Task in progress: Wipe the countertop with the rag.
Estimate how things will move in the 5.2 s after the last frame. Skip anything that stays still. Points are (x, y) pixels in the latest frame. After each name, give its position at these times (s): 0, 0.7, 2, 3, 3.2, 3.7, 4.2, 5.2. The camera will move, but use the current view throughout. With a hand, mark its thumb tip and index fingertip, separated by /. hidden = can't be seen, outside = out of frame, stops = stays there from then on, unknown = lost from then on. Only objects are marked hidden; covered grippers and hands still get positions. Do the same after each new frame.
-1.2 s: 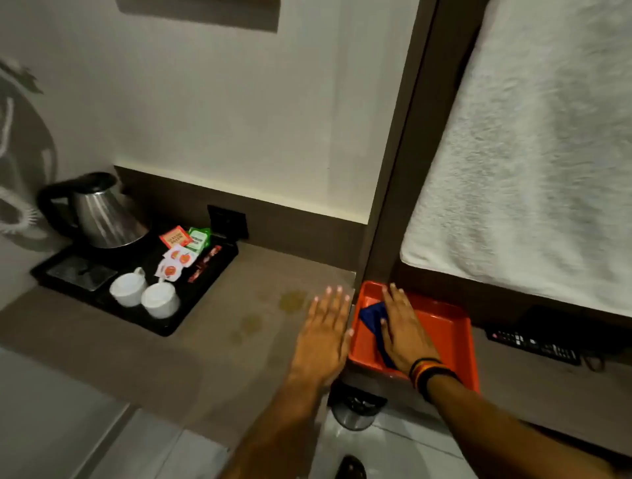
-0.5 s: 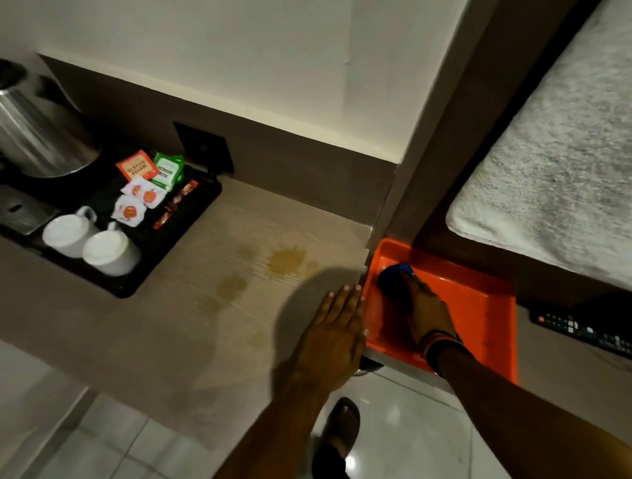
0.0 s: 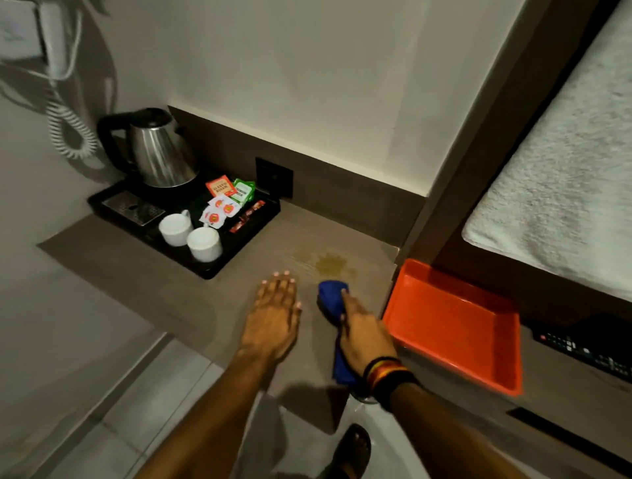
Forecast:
blue rag: (338, 324) (289, 306) (337, 308) (314, 303) (309, 270) (340, 285) (289, 313) (269, 312)
left hand: (298, 300)/(291, 273) (241, 299)/(235, 277) (240, 301)/(236, 278) (241, 300)/(235, 276) (241, 301)/(234, 276) (241, 301)/(233, 276) (241, 297)/(234, 274) (235, 305)/(230, 277)
right hand: (346, 321)/(344, 290) (281, 295)/(283, 271) (344, 290)/(351, 271) (313, 287)/(310, 268) (305, 254)/(309, 241) (339, 268)/(343, 255) (286, 302)/(279, 284) (267, 305)/(260, 280)

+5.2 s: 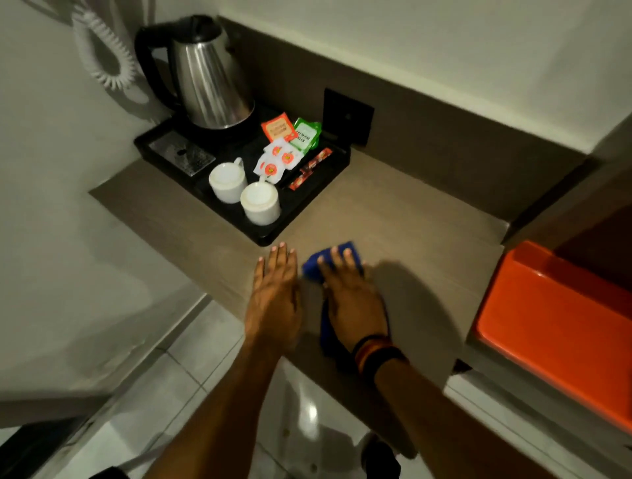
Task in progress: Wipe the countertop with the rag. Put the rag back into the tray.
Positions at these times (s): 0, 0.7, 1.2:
blue rag: (336, 294) (563, 316) (535, 307)
left hand: (295, 281)/(291, 246) (477, 291)/(481, 250) (507, 261)/(499, 221)
right hand: (334, 286)/(327, 253) (581, 309)/(589, 275) (526, 295)/(561, 275)

